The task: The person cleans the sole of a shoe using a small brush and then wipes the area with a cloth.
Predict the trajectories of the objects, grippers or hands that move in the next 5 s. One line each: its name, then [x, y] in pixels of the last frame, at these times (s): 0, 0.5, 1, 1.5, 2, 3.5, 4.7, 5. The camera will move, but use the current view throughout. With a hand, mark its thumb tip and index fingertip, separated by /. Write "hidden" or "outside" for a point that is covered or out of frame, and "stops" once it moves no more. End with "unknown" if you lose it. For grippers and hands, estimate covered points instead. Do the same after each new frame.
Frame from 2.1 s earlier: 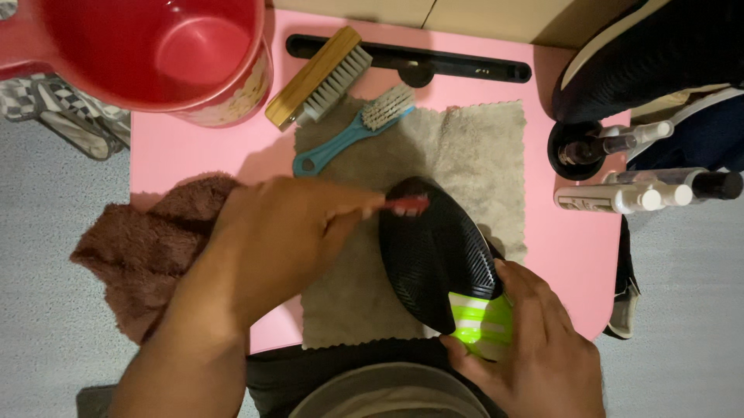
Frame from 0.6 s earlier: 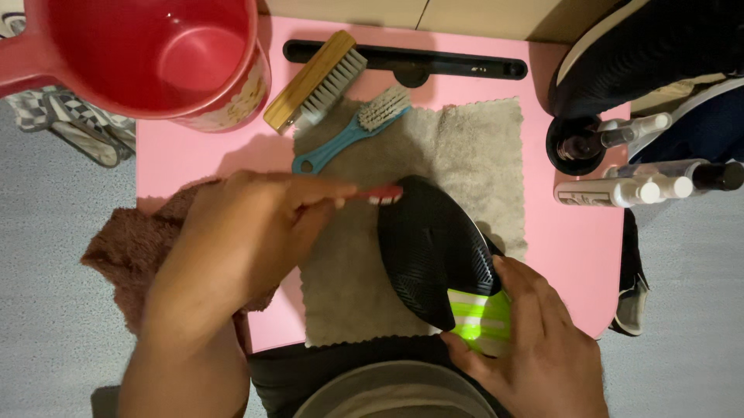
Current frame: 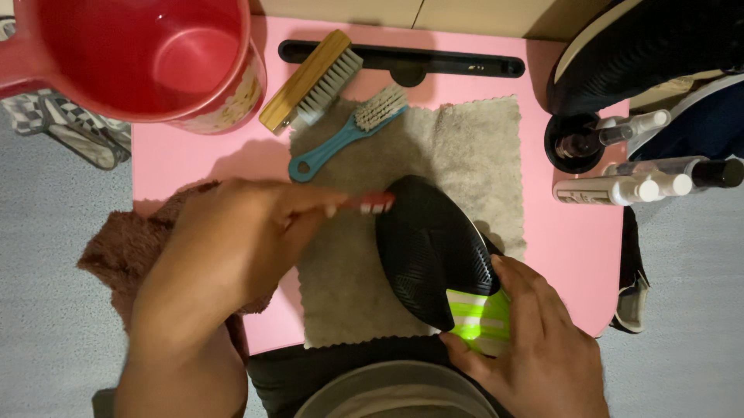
red toothbrush: [351, 203] [342, 195] [366, 215] [380, 191] [375, 192] [333, 190] stops
brown fluffy cloth: [139, 255] [139, 255] [139, 255] [139, 255] [139, 255] [197, 270] [154, 373] [388, 234]
left hand: [307, 210]/[350, 199] [308, 204]/[336, 194] [331, 222]/[367, 213] [343, 203]/[376, 188] [335, 211]/[373, 183] [145, 321]/[133, 328] outside [382, 260]/[374, 237]

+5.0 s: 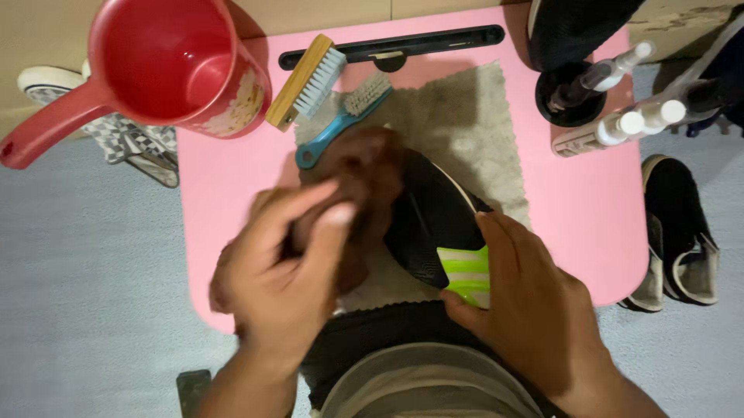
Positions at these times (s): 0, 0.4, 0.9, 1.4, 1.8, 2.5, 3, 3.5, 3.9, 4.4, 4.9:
black shoe with neon green sole panel: [455, 245] [455, 244] [467, 251] [454, 246] [472, 243] [458, 247] [455, 247] [452, 244] [448, 245] [446, 243] [459, 258]
brown fluffy cloth: [355, 192] [290, 233] [283, 246] [291, 247] [317, 248] [311, 259] [292, 247] [303, 263] [291, 268] [239, 255] [214, 227]
left hand: [342, 208]/[331, 188] [395, 199]/[409, 157] [383, 237]/[411, 202] [392, 283]/[407, 252] [414, 280]/[447, 244] [406, 282]/[419, 237] [393, 245]/[405, 198] [401, 316]/[418, 284] [382, 296]/[397, 282] [197, 224]/[180, 178] [358, 291]/[362, 276]
right hand: [451, 288]/[485, 217] [446, 289]/[482, 218] [453, 297]/[487, 219] [449, 302]/[487, 224] [452, 300]/[485, 218] [456, 295]/[486, 219] [449, 292]/[485, 219] [450, 293]/[484, 218] [449, 289]/[481, 219] [445, 298]/[482, 216] [481, 282]/[487, 212]

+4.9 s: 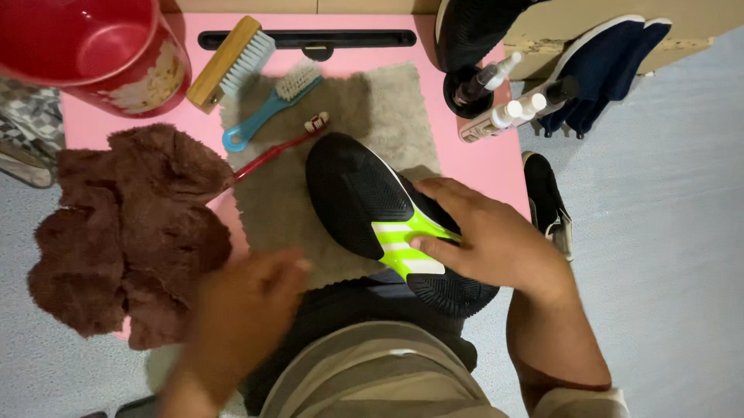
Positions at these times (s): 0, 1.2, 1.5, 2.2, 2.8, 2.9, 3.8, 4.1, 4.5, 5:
black shoe with neon green sole panel: [395, 226] [400, 213] [424, 204] [412, 225] [399, 221] [399, 220] [409, 227] stops
red toothbrush: [270, 154] [270, 154] [270, 154] [270, 154] [270, 154] [274, 159] [235, 177] [238, 213] [267, 229] [317, 247]
left hand: [302, 269]/[303, 257] [354, 323]/[312, 217] [336, 307]/[331, 172] [357, 286]/[350, 176] [275, 172]/[269, 140] [267, 163]/[266, 144] [252, 171]/[266, 151] [258, 198]/[274, 182] [291, 219]/[300, 195] [347, 239]/[371, 235]
right hand: [416, 243]/[416, 185] [419, 286]/[449, 233] [448, 280]/[500, 217] [477, 261]/[452, 191] [399, 262]/[388, 206] [403, 254]/[389, 206] [404, 262]/[392, 208] [405, 265]/[392, 210] [402, 268]/[393, 212] [395, 261]/[392, 210]

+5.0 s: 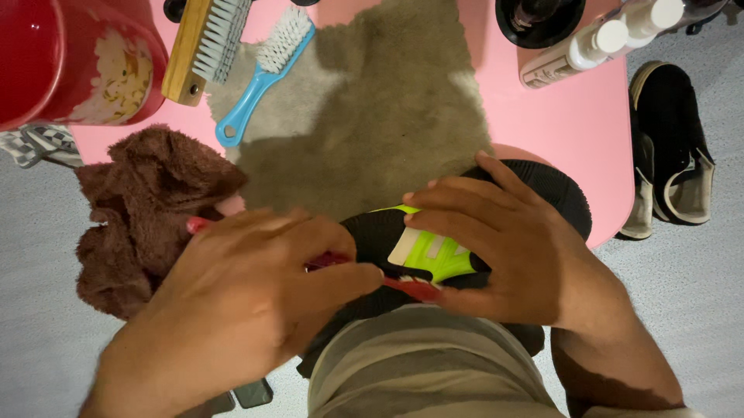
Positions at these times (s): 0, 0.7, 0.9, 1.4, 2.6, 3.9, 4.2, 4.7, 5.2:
red toothbrush: [325, 262] [316, 272] [323, 283] [277, 259] [324, 255] [367, 286] [370, 292] [351, 314] [352, 277]
left hand: [337, 280]/[367, 277] [311, 302]/[364, 273] [334, 313]/[364, 297] [303, 268]/[328, 270] [291, 262]/[256, 298] [351, 272]/[309, 279] [344, 291]/[319, 293] [336, 309]/[306, 302] [333, 263]/[298, 266]

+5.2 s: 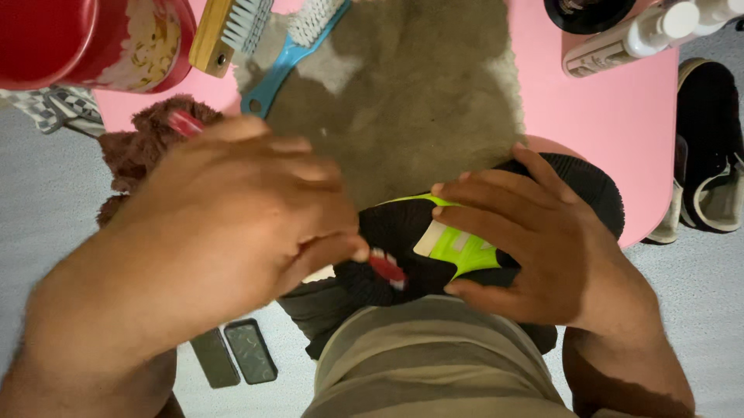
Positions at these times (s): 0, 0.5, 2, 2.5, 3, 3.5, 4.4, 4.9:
red toothbrush: [374, 261] [360, 308] [311, 264] [290, 257] [276, 271] [349, 294] [346, 277] [363, 291]
left hand: [361, 245]/[326, 246] [354, 298]/[319, 292] [280, 274]/[360, 272] [280, 265]/[354, 254] [297, 262]/[352, 270] [265, 277]/[321, 304] [278, 264]/[322, 275] [280, 281]/[339, 286]

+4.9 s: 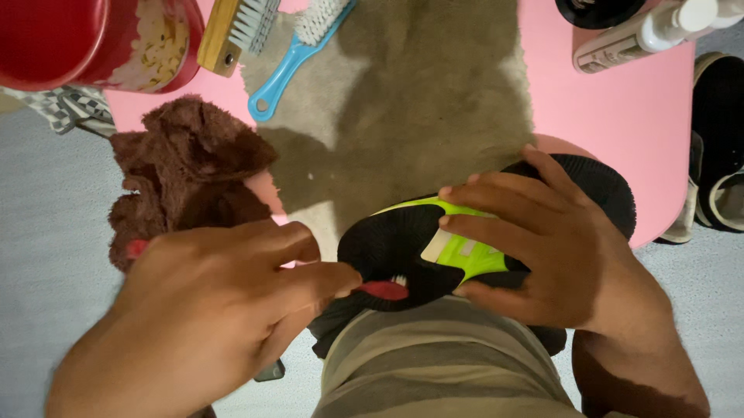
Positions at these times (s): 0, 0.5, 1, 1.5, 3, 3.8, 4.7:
black shoe with neon green sole panel: [467, 246] [467, 245] [470, 246] [482, 228] [453, 246] [453, 244] [457, 249]
red toothbrush: [367, 288] [398, 268] [350, 271] [347, 273] [314, 308] [310, 285] [275, 278]
left hand: [285, 278]/[343, 282] [350, 256]/[382, 260] [300, 246]/[327, 275] [305, 267]/[332, 273] [284, 302]/[299, 305] [285, 280]/[302, 278] [238, 275]/[262, 278]
right hand: [456, 280]/[446, 222] [457, 280]/[444, 223] [459, 292]/[447, 221] [494, 364]/[487, 323] [430, 295]/[412, 207] [428, 297]/[415, 208] [432, 301]/[414, 215]

